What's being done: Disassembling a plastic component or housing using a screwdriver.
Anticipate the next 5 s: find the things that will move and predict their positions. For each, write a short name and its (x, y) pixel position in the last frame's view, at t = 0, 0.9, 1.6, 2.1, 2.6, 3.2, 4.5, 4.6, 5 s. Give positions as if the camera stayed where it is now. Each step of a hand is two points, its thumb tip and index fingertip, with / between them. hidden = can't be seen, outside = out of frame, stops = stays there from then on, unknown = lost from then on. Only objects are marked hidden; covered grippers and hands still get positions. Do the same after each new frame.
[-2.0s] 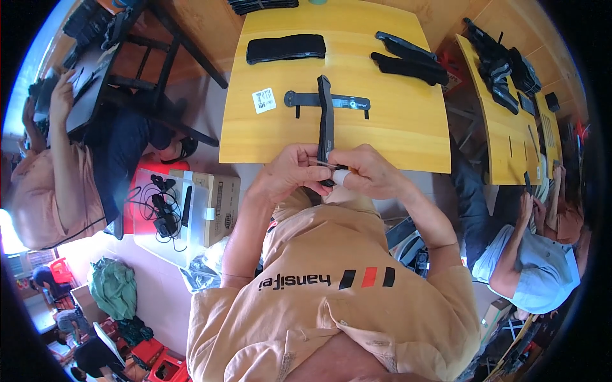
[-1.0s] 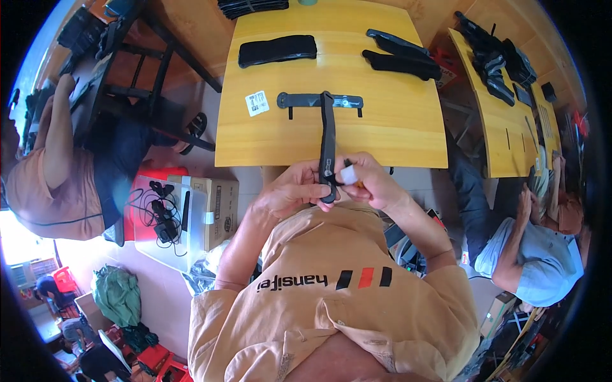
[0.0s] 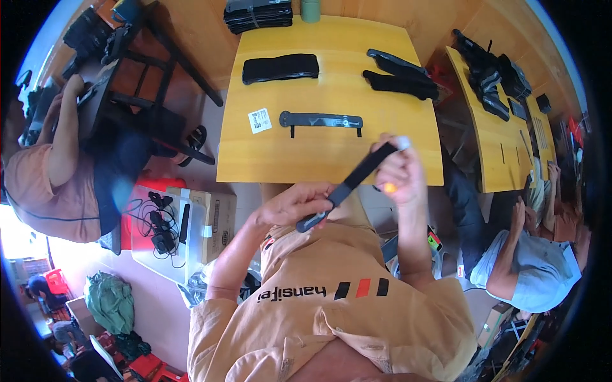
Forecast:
orange-handled screwdriver: (389, 187) (464, 125) (386, 168) (385, 160) (380, 133) stops
stack of dark gray straps: (330, 202) (250, 146) (241, 139) stops
dark gray strap with logo: (368, 166) (432, 102) (322, 166) (324, 157) (326, 130) (324, 124) stops
left hand: (329, 203)/(333, 207) (256, 160)/(256, 157) (312, 149)/(326, 145) (290, 151)/(296, 150) (279, 130)/(282, 128) (281, 124)/(279, 124) (282, 124)/(280, 126) unknown
right hand: (404, 134)/(402, 143) (453, 113)/(451, 112) (364, 176)/(364, 168) (367, 167)/(367, 164) (368, 136)/(367, 136) (364, 132)/(363, 129) stops

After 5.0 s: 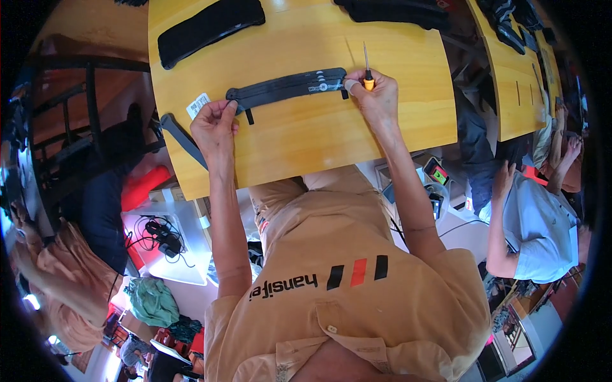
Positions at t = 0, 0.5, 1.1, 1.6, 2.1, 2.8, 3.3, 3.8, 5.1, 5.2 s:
orange-handled screwdriver: (368, 76) (368, 76) (366, 75) (356, 68) (357, 58) (382, 70) (301, 178) (319, 187) (328, 217) (327, 214)
stack of dark gray straps: (187, 143) (187, 143) (187, 143) (187, 143) (187, 143) (190, 149) (219, 149) (216, 171) (189, 188) (187, 189)
left hand: (233, 102)/(231, 104) (233, 101)/(230, 103) (233, 99)/(230, 101) (234, 96)/(230, 98) (231, 95)/(226, 97) (199, 146)/(198, 154) (249, 159)/(247, 150) (243, 179)/(256, 158) (246, 202)/(251, 169) (248, 202)/(251, 169)
right hand: (348, 81)/(348, 81) (348, 80)/(348, 80) (348, 79)/(348, 79) (347, 74)/(348, 74) (348, 68)/(349, 65) (362, 74)/(361, 71) (283, 190)/(277, 173) (306, 177)/(287, 170) (347, 220)/(306, 207) (348, 217)/(306, 204)

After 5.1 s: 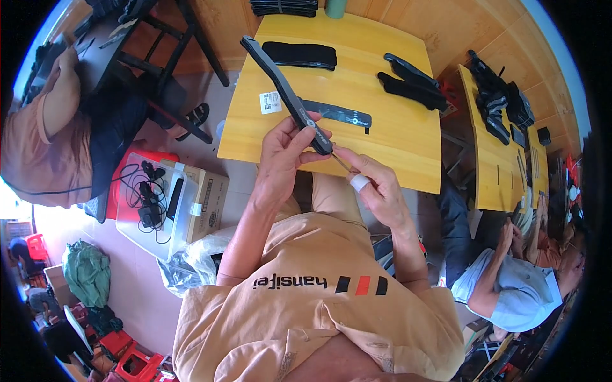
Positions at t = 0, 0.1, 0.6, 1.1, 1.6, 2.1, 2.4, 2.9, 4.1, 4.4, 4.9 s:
orange-handled screwdriver: (349, 170) (349, 170) (358, 169) (357, 174) (356, 174) (355, 175) (355, 177) (355, 187) (342, 169) (346, 185) (335, 183)
stack of dark gray straps: (289, 95) (287, 96) (306, 107) (299, 101) (293, 100) (290, 102) (289, 103) (282, 105) (280, 108) (275, 122) (302, 149)
left hand: (310, 126)/(317, 116) (311, 127)/(317, 116) (322, 135)/(329, 130) (320, 132)/(326, 126) (328, 138)/(326, 127) (326, 140)/(324, 128) (329, 140)/(324, 128) (321, 139)/(317, 128) (325, 144)/(317, 126) (323, 144)/(316, 129) (317, 141)/(313, 129)
right hand: (359, 182)/(340, 151) (360, 181)/(340, 152) (363, 176)/(344, 144) (366, 184)/(347, 151) (365, 184)/(346, 151) (360, 182)/(344, 152) (359, 184)/(344, 150) (353, 183)/(337, 151) (344, 176)/(333, 141) (341, 169)/(331, 139) (334, 167)/(323, 135)

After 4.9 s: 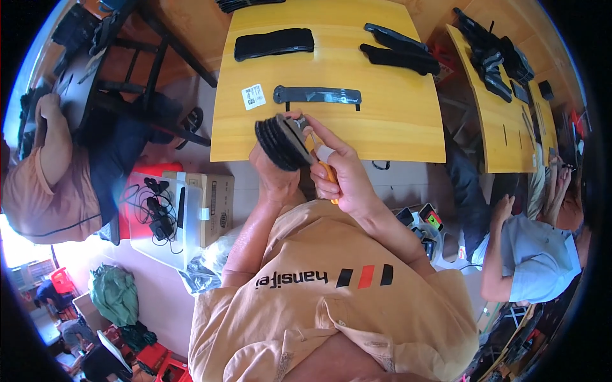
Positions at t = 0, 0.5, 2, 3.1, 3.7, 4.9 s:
orange-handled screwdriver: (327, 170) (332, 140) (338, 154) (337, 161) (367, 149) (471, 153)
stack of dark gray straps: (285, 141) (256, 97) (288, 92) (320, 102) (328, 112) (318, 186)
left hand: (301, 129)/(295, 118) (294, 122)/(295, 111) (299, 121)/(310, 120) (320, 149)/(316, 157) (310, 149)/(316, 163) (249, 204)/(245, 222)
right hand: (323, 153)/(308, 122) (340, 142)/(317, 118) (355, 155)/(322, 133) (340, 163)/(319, 147) (367, 147)/(342, 143) (496, 116)/(492, 119)

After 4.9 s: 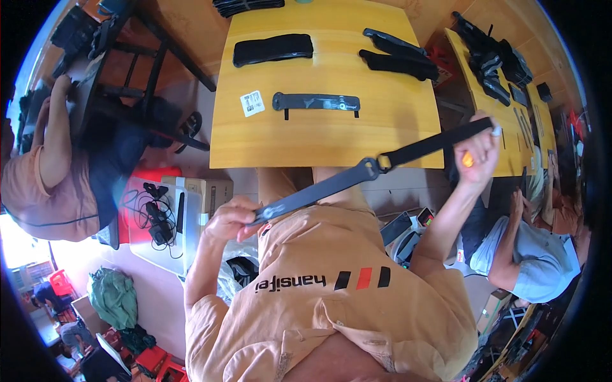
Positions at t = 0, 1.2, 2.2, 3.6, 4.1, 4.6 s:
orange-handled screwdriver: (468, 159) (479, 128) (378, 126) (382, 135) (382, 117) (377, 114)
stack of dark gray straps: (316, 193) (237, 117) stops
dark gray strap with logo: (435, 143) (412, 105) (323, 146) (317, 137) (320, 115) (318, 110)
left hand: (248, 212)/(244, 229) (238, 151)/(225, 149) (301, 151)/(298, 152) (279, 135)/(282, 135) (276, 115)/(276, 114) (275, 111)/(273, 111)
right hand: (493, 121)/(489, 124) (457, 128)/(461, 118) (370, 134)/(361, 127) (371, 144)/(366, 139) (365, 120)/(366, 118) (361, 117)/(363, 115)

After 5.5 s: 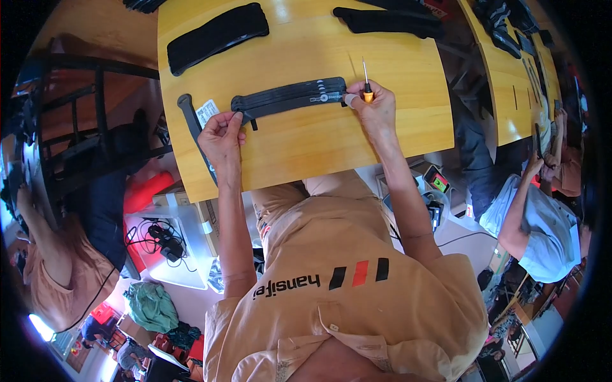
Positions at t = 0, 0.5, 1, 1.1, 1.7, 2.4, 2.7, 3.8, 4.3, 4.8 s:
orange-handled screwdriver: (367, 89) (368, 88) (367, 88) (366, 88) (365, 86) (361, 82) (389, 87) (385, 89) (311, 174) (323, 198)
stack of dark gray straps: (196, 134) (196, 134) (196, 134) (196, 134) (196, 134) (196, 134) (196, 134) (205, 133) (227, 148) (217, 163)
dark gray strap with logo: (290, 103) (290, 103) (290, 102) (290, 103) (289, 100) (290, 95) (293, 88) stops
left hand: (239, 114)/(236, 115) (239, 113)/(236, 114) (238, 113)/(236, 114) (239, 112)/(236, 115) (239, 111)/(237, 114) (240, 107)/(231, 111) (293, 106)/(268, 85) (214, 157)/(195, 156) (248, 169)/(244, 162) (250, 185)/(260, 171)

